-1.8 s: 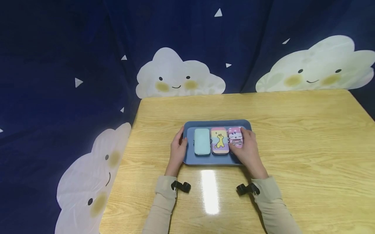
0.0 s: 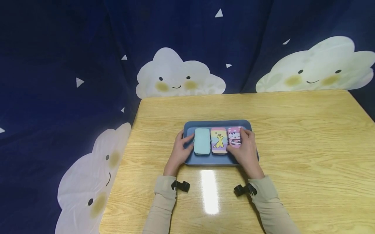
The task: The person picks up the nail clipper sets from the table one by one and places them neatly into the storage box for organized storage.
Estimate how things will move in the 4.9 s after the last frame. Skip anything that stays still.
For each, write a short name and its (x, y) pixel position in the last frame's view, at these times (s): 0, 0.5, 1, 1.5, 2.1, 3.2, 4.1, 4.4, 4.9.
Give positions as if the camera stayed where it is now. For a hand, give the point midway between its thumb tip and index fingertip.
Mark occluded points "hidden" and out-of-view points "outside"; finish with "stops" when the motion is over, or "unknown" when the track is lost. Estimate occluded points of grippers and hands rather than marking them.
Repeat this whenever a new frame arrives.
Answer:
left hand: (195, 139) (194, 140) (195, 141) (194, 141) (195, 141) (195, 141) (192, 137) (190, 135) (186, 133)
right hand: (236, 137) (237, 137) (237, 137) (236, 137) (237, 136) (236, 137) (237, 136) (240, 133) (253, 135)

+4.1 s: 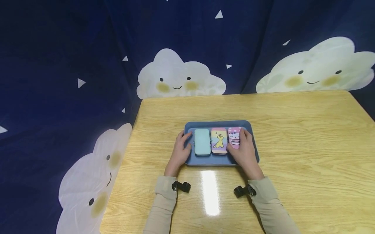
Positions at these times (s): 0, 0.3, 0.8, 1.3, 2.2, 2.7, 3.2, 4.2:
pink polka-dot cartoon nail clipper case: (236, 140) (236, 140) (237, 140) (237, 140) (236, 123) (236, 118) stops
blue plastic tray: (219, 143) (219, 143) (219, 143) (219, 143) (220, 126) (220, 121) stops
mint green nail clipper case: (202, 142) (202, 142) (202, 142) (202, 142) (204, 125) (205, 120) stops
pastel giraffe nail clipper case: (219, 140) (219, 140) (219, 140) (219, 140) (220, 123) (220, 119) stops
left hand: (193, 137) (190, 136) (186, 134) (186, 134) (189, 120) (191, 114) stops
right hand: (238, 136) (240, 134) (253, 135) (253, 136) (252, 121) (252, 116) stops

